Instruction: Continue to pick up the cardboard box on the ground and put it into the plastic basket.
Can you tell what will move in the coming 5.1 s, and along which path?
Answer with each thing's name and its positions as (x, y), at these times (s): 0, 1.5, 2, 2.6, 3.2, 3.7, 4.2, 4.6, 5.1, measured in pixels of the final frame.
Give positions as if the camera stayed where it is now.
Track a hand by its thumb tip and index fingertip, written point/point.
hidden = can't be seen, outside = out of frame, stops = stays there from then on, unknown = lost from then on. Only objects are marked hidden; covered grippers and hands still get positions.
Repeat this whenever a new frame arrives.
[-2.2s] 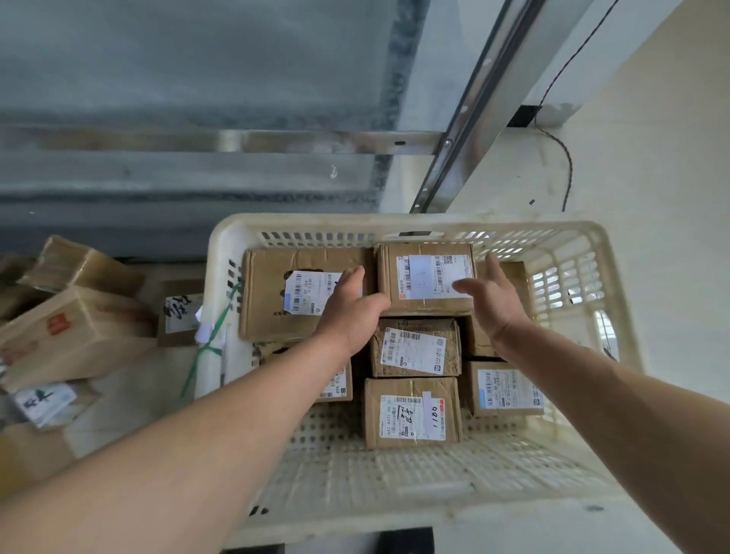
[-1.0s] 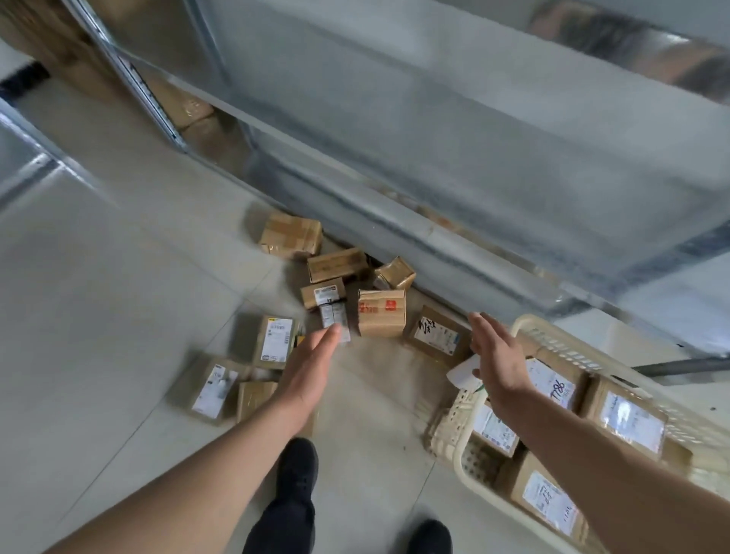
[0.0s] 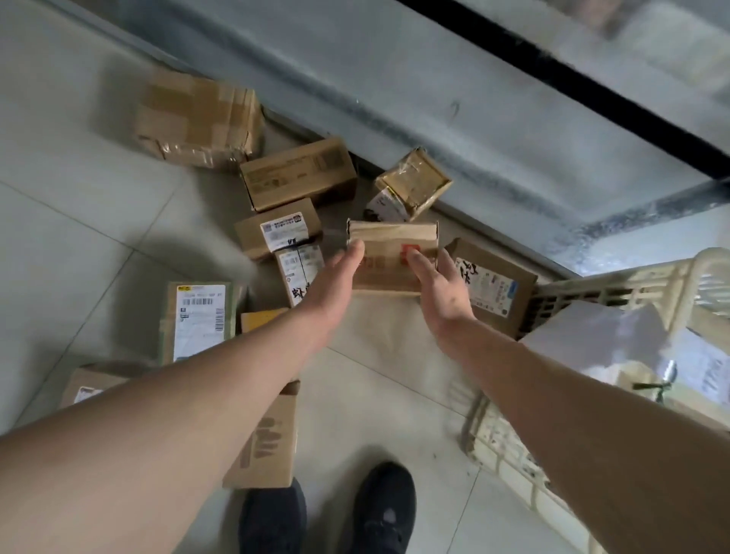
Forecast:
cardboard box with red logo and white label: (391, 258) (379, 332) (581, 376) outside outside outside outside outside outside
left hand: (364, 232)/(359, 246) (307, 285)/(325, 310) unknown
right hand: (408, 247)/(419, 246) (442, 303)/(447, 306) outside outside outside outside outside outside outside

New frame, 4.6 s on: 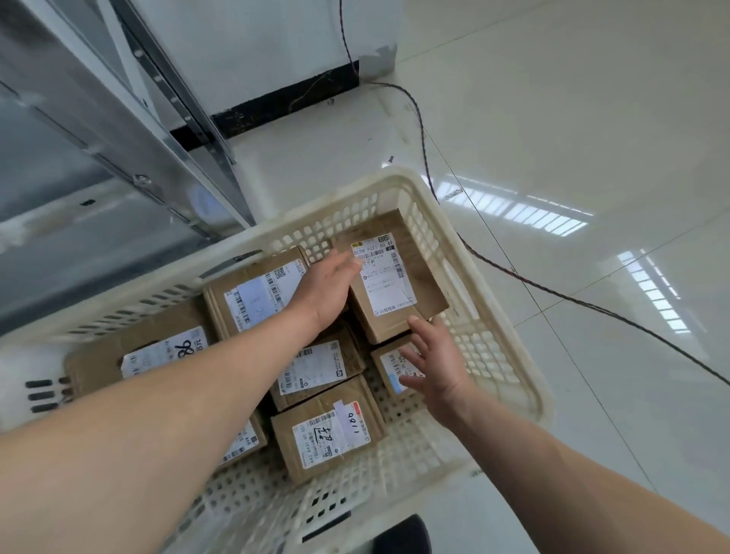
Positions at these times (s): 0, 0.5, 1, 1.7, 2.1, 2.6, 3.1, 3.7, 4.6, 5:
cardboard box with black handwriting on a blue-marked label: (58, 436) (58, 436) (58, 436) (58, 436) (58, 436) (58, 436) (88, 422) (12, 513) outside outside
left hand: (358, 255)/(352, 248) outside/(90, 340) unknown
right hand: (405, 319)/(430, 316) (181, 274)/(296, 254) unknown

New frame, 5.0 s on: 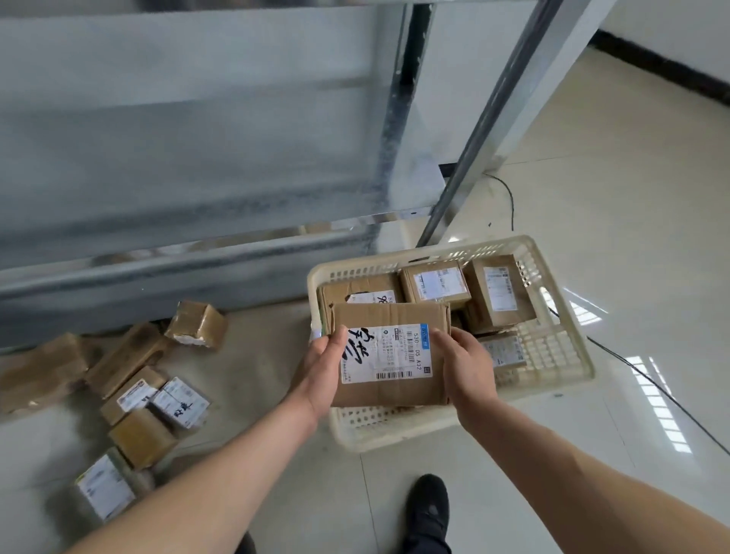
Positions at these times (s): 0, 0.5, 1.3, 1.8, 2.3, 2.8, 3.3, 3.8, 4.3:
cardboard box with black handwriting on a blue-marked label: (390, 354) (471, 350) (497, 369) (496, 366) (498, 367) (494, 369) (494, 369) (494, 369) hidden
left hand: (349, 318)/(363, 334) (450, 311)/(445, 324) (497, 335)/(486, 352) (499, 336)/(484, 350) (499, 335)/(496, 344) (493, 307)/(481, 317) (432, 278)/(458, 293) (209, 394)/(240, 384) outside
right hand: (432, 331)/(422, 338) (526, 326)/(516, 332) (528, 345)/(528, 349) (519, 345)/(532, 345) (525, 354)/(529, 347) (536, 308)/(545, 309) (508, 264)/(501, 276) (355, 292)/(366, 294) outside/(63, 397)

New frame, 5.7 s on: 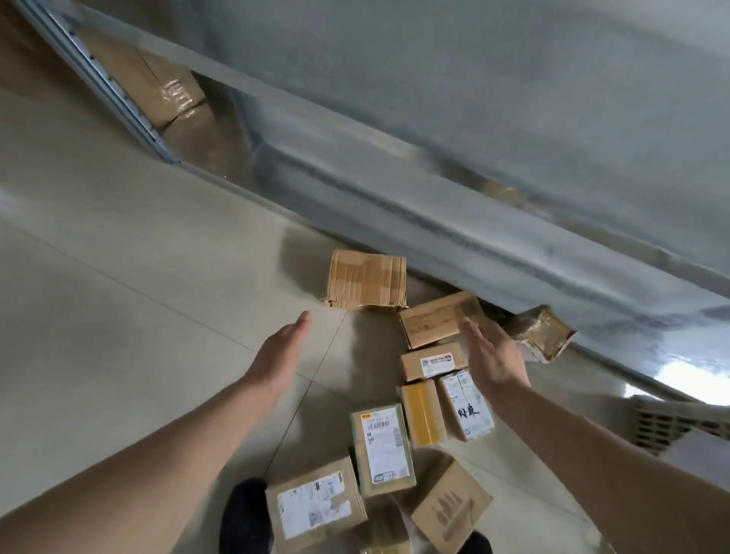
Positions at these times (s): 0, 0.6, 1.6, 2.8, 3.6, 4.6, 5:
taped ribbed cardboard box marked 7786: (366, 280) (366, 284) (508, 452) outside outside outside outside
left hand: (306, 309)/(305, 319) (336, 266)/(338, 273) (395, 498)/(411, 484) unknown
right hand: (456, 309)/(459, 320) (383, 269)/(396, 275) (647, 494)/(641, 461) outside outside outside outside

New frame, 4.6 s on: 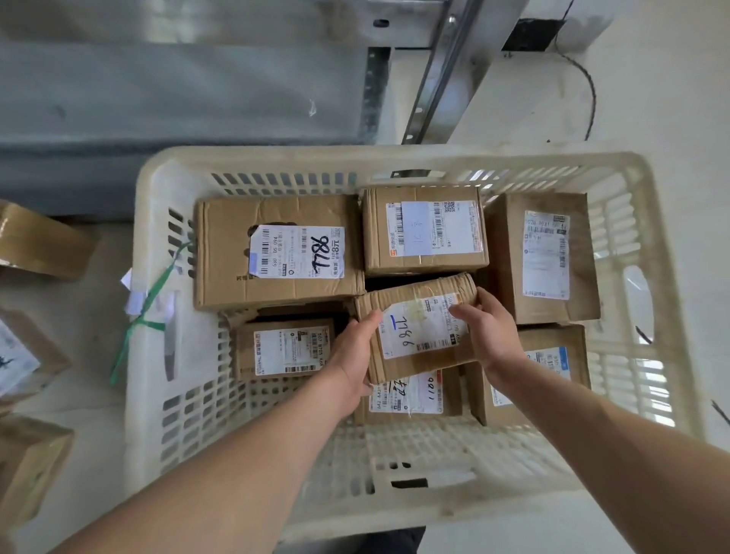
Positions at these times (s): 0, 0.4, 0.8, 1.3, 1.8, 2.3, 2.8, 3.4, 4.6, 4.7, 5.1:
taped ribbed cardboard box marked 7786: (420, 326) (423, 325) (415, 325) (423, 334) (437, 330) (424, 316) (427, 317) (428, 319) (435, 306) stops
left hand: (386, 301)/(374, 316) (387, 320)/(386, 323) (376, 332)/(380, 328) (384, 346)/(389, 333) (406, 329)/(398, 321) (392, 331)/(381, 309) (381, 352)/(375, 309) (378, 335)/(339, 305) unknown
right hand: (449, 308)/(454, 297) (451, 323)/(452, 312) (450, 332)/(455, 299) (453, 338)/(467, 310) (472, 328)/(484, 319) (457, 318)/(457, 294) (455, 303)/(487, 284) (470, 295)/(495, 293) unknown

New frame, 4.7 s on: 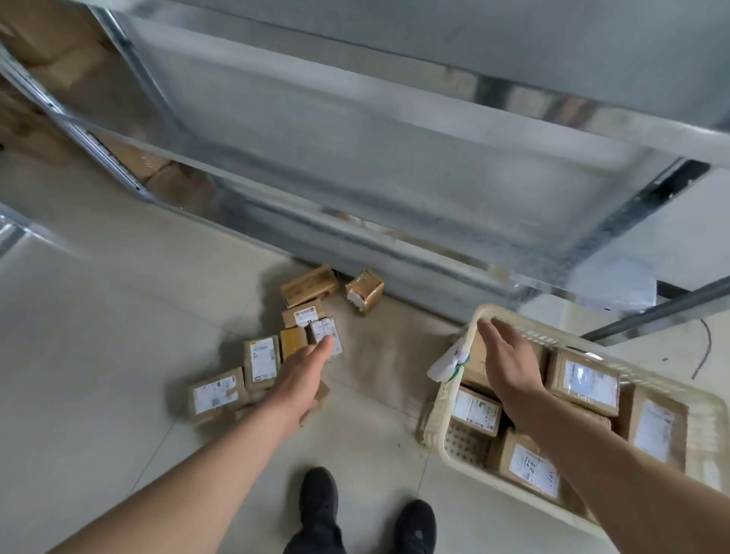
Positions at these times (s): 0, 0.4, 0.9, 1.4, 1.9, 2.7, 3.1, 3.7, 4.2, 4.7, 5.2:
long printed cardboard box marked 7786: (309, 286) (309, 286) (309, 286) (305, 286) (308, 292) (269, 302) (309, 335) (470, 432) (547, 438) (535, 469) (547, 469)
left hand: (332, 333)/(331, 343) (200, 332)/(215, 338) (181, 290)/(191, 298) (251, 281)/(256, 290) (267, 279)/(276, 285) (208, 294)/(205, 295) (237, 335)/(251, 316) (434, 429)/(443, 413) (532, 417)/(538, 403) (529, 452)/(509, 432) (534, 461)/(542, 453)
right hand: (482, 319)/(487, 317) (361, 292)/(370, 298) (287, 268)/(291, 282) (306, 268)/(313, 278) (307, 265)/(322, 275) (274, 270)/(269, 279) (332, 337)/(328, 322) (532, 476)/(527, 445) (617, 463)/(610, 447) (587, 484)/(581, 475) (585, 482)/(582, 476)

